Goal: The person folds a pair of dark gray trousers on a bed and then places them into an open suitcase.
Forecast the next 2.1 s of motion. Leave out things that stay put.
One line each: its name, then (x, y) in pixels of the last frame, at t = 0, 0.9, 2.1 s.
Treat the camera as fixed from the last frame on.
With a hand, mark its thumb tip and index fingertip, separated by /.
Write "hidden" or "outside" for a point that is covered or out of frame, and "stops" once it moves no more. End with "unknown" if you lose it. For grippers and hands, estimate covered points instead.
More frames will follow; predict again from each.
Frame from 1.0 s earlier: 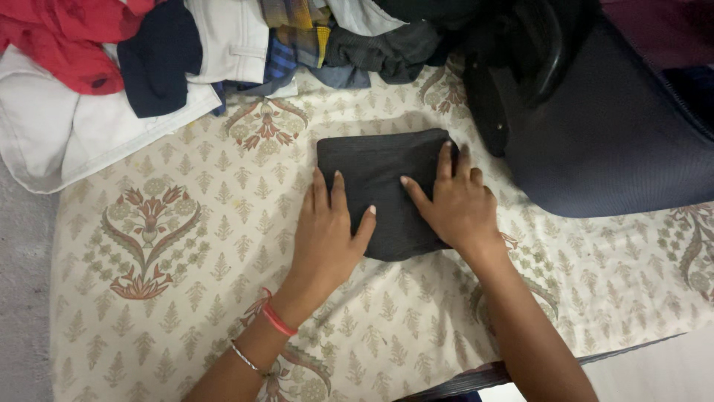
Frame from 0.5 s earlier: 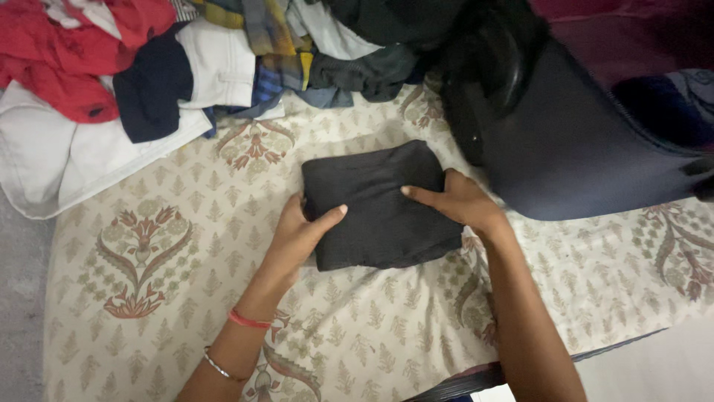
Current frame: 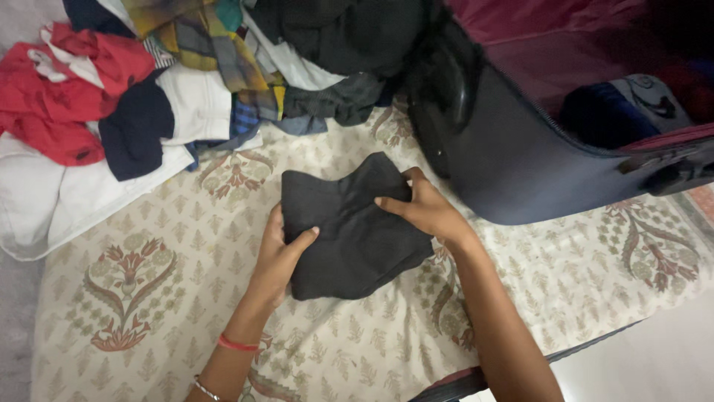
folded dark gray trousers: (351, 229) (594, 44) (536, 177)
left hand: (315, 229)/(302, 196) (543, 2)/outside (503, 155)/(501, 143)
right hand: (378, 204)/(400, 181) (674, 1)/outside (552, 157)/(540, 138)

